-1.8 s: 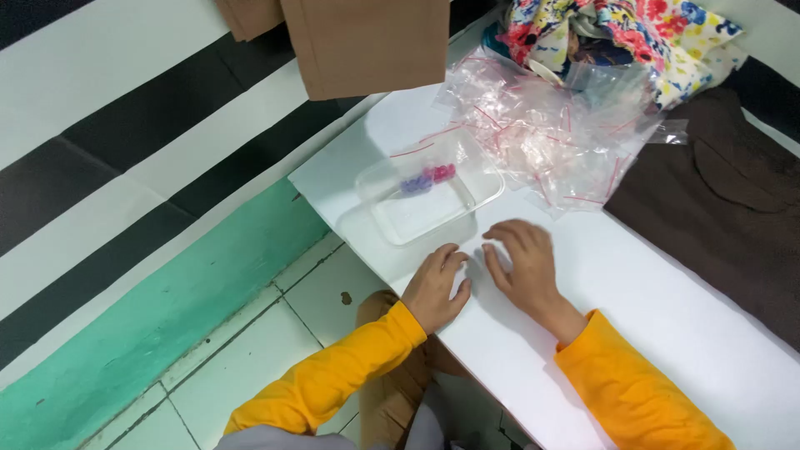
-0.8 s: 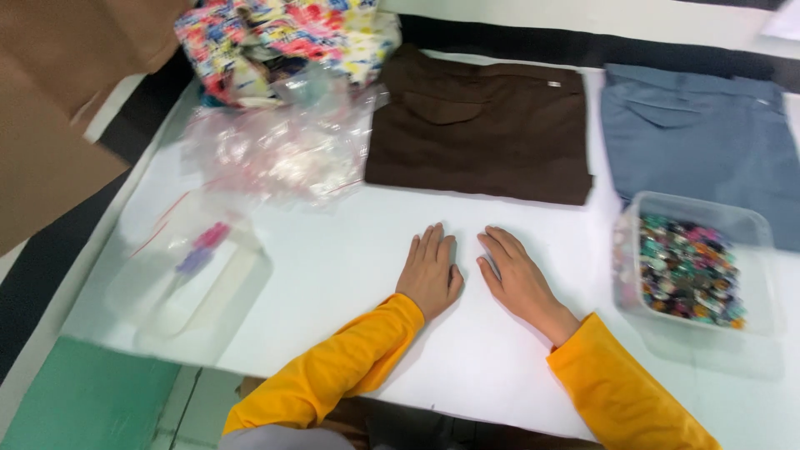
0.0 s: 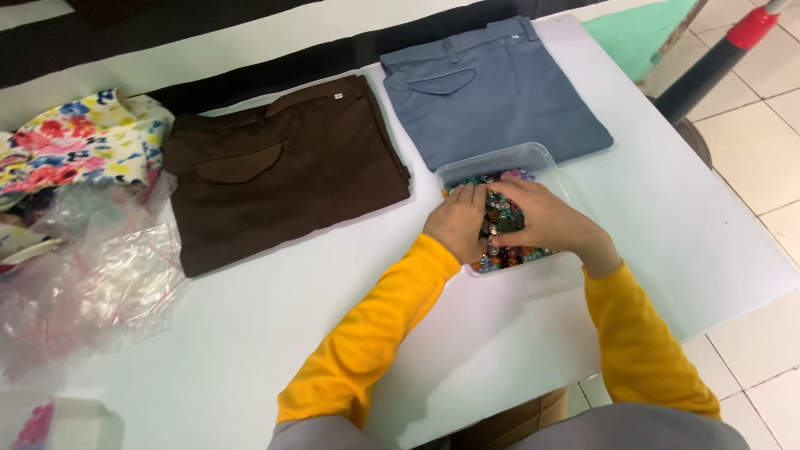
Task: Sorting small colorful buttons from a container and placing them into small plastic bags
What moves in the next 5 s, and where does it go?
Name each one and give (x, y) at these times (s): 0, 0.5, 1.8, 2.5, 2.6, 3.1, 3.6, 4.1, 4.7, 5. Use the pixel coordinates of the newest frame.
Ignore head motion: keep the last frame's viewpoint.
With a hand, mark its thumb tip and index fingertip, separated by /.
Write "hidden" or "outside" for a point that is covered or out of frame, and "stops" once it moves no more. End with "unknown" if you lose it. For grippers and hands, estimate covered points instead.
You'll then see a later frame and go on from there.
translucent teal button: hidden hidden hidden hidden hidden hidden hidden (477, 191) (410, 225) (386, 237)
translucent teal button: hidden hidden hidden hidden hidden hidden hidden (503, 189) (433, 220) (407, 232)
left hand: (483, 242)/(483, 186) (484, 224)/(481, 180) (481, 224)/(487, 211) (487, 221)/(489, 201) (489, 222)/(490, 198) (476, 213)/(486, 207) (485, 217)/(486, 202) (476, 203)/(475, 198) (346, 265)/(344, 257) (345, 261)/(349, 256)
right hand: (487, 242)/(484, 187) (488, 229)/(488, 183) (490, 225)/(497, 212) (497, 207)/(492, 197) (499, 200)/(495, 188) (500, 217)/(495, 206) (498, 200)/(494, 191) (497, 193)/(510, 180) (357, 266)/(357, 259) (354, 252)/(356, 249)

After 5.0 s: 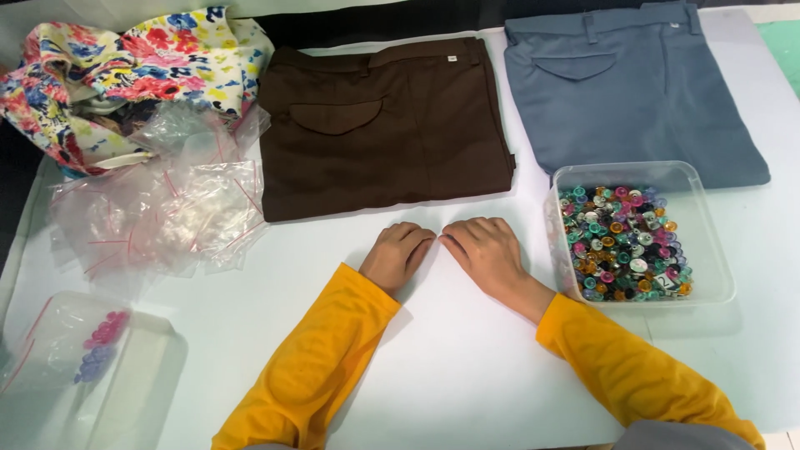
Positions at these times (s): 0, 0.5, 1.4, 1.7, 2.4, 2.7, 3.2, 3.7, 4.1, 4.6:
translucent teal button: (480, 228) (427, 237) stops
translucent teal button: (506, 228) (450, 236) stops
translucent teal button: hidden hidden hidden hidden hidden hidden hidden (634, 198) (590, 200) (429, 234)
translucent teal button: hidden hidden hidden hidden hidden (621, 202) (631, 206) (618, 212) (608, 215) (557, 261)
left hand: (428, 241)/(432, 237) (427, 246)/(431, 227) (600, 244)/(612, 208) (571, 239)/(569, 217) (577, 229)/(585, 208) (581, 233)/(579, 222) (610, 211)/(623, 192) (605, 200)/(622, 192) (566, 206)/(577, 197) (436, 241)/(440, 228)
right hand: (444, 236)/(445, 233) (448, 241)/(447, 231) (625, 204)/(628, 174) (595, 242)/(597, 199) (622, 203)/(617, 184) (630, 207)/(616, 181) (643, 202)/(632, 168) (613, 227)/(615, 207) (608, 218)/(610, 222) (553, 274)/(518, 256)

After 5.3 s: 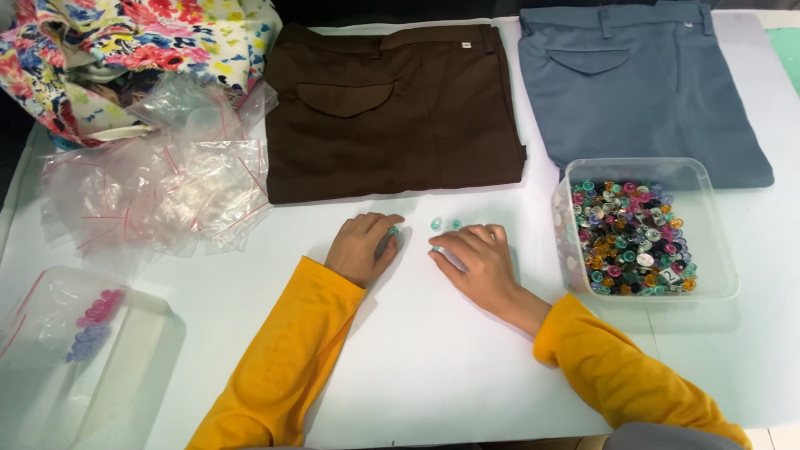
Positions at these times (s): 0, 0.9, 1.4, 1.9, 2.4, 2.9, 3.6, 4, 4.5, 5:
translucent teal button: (455, 224) hidden hidden (466, 221) (470, 219) stops
translucent teal button: (435, 249) (411, 225) stops
translucent teal button: hidden hidden hidden hidden hidden hidden hidden (641, 207) (670, 199) (677, 205)
left hand: (394, 239)/(401, 221) (380, 236)/(383, 220) (382, 237)/(383, 220) (381, 237)/(383, 217) (382, 238)/(381, 213) (537, 264)/(545, 239) (590, 237)/(587, 200) (606, 222)/(617, 200) (630, 210)/(648, 184) (635, 208)/(629, 204)
right hand: (432, 252)/(429, 242) (413, 231)/(416, 209) (438, 232)/(438, 221) (461, 228)/(459, 216) (463, 228)/(468, 208) (641, 204)/(636, 201) (622, 230)/(618, 192) (650, 209)/(649, 194) (674, 203)/(673, 187) (685, 211)/(674, 198)

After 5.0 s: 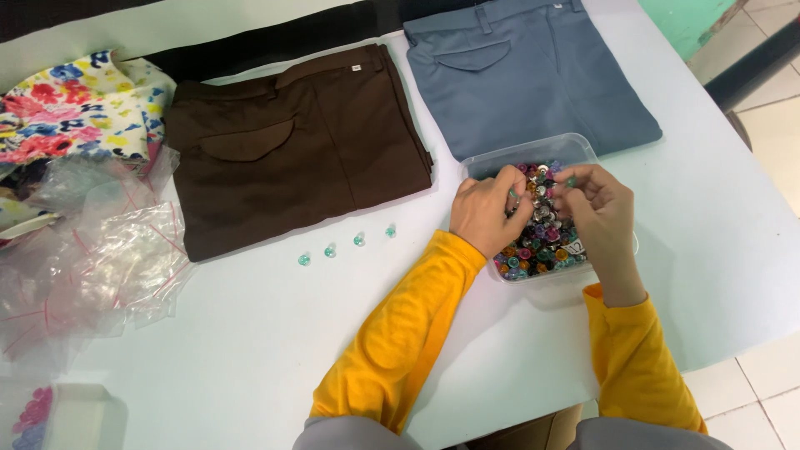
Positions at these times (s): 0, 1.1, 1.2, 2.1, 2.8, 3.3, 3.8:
translucent teal button: (512, 196) (373, 267) (377, 265) (376, 261) (369, 261) stops
translucent teal button: (570, 183) (405, 264) (407, 258) (407, 251) (396, 249) stops
left hand: (525, 197)/(518, 196) (373, 277)/(370, 258) (373, 278)/(364, 260) (371, 270)/(364, 260) (387, 280)/(381, 267) (499, 233)/(500, 195) (488, 198)/(492, 205)
right hand: (570, 190)/(557, 180) (394, 277)/(385, 270) (395, 270)/(384, 260) (400, 264)/(389, 254) (410, 275)/(404, 263) (499, 222)/(486, 207) (517, 211)/(504, 200)

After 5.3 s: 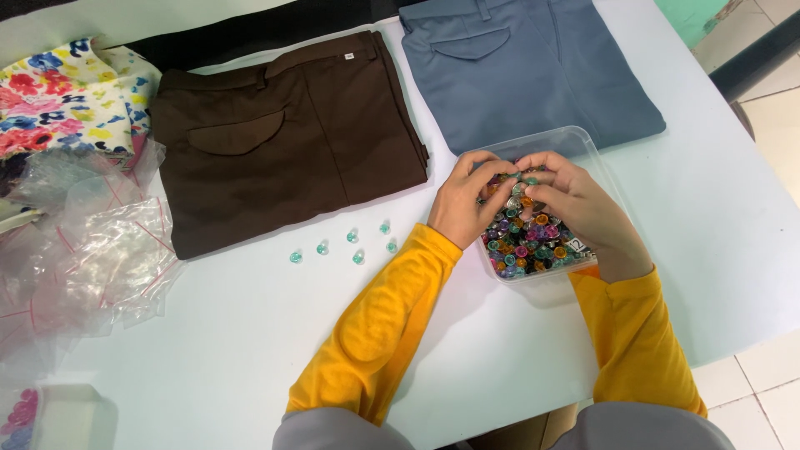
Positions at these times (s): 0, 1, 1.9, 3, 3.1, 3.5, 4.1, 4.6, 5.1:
translucent teal button: (514, 176) (494, 190) (285, 277) hidden hidden hidden hidden hidden (300, 274)
translucent teal button: (529, 183) (518, 189) (354, 287) (332, 269) stops
left hand: (512, 181)/(514, 167) (503, 196)/(503, 179) (285, 281)/(280, 273) (326, 279)/(317, 267) (327, 273)/(319, 264) (329, 273)/(318, 260) (328, 273)/(318, 263) (324, 280)/(313, 264) (467, 304)/(469, 285)
right hand: (529, 190)/(516, 169) (519, 180)/(516, 187) (345, 295)/(340, 290) (345, 268)/(347, 259) (349, 265)/(351, 256) (366, 256)/(363, 246) (391, 255)/(385, 248) (389, 261)/(377, 243) (507, 206)/(505, 187)

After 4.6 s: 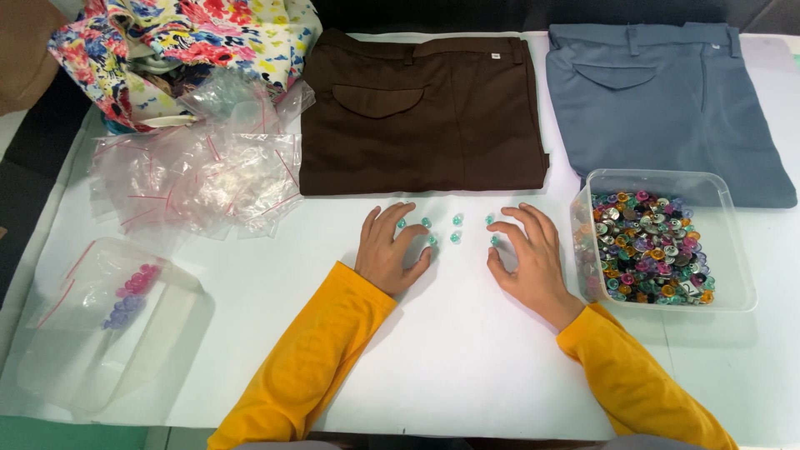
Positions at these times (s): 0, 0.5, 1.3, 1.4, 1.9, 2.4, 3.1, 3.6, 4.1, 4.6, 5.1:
translucent teal button: hidden hidden hidden hidden hidden hidden hidden (662, 215) (469, 248) (368, 258) (368, 246)
translucent teal button: hidden hidden hidden hidden (678, 223) (699, 215) (692, 217) (679, 225) (560, 261) (384, 233) (373, 226)
left hand: (429, 250)/(423, 232) (585, 306)/(589, 290) (597, 246)/(614, 210) (598, 240)/(612, 214) (630, 237)/(637, 208) (652, 228)/(673, 178) (665, 241)/(684, 192) (665, 221)/(682, 205) (466, 249)/(475, 234) (370, 265)/(368, 252) (372, 252)/(369, 240)
right hand: (495, 250)/(492, 230) (655, 226)/(661, 208) (645, 256)/(645, 212) (647, 252)/(649, 212) (672, 236)/(662, 211) (696, 212)/(672, 202) (686, 218)/(676, 211) (687, 217)/(665, 212) (556, 271)/(547, 249) (379, 234)/(378, 226) (376, 235)/(372, 218)

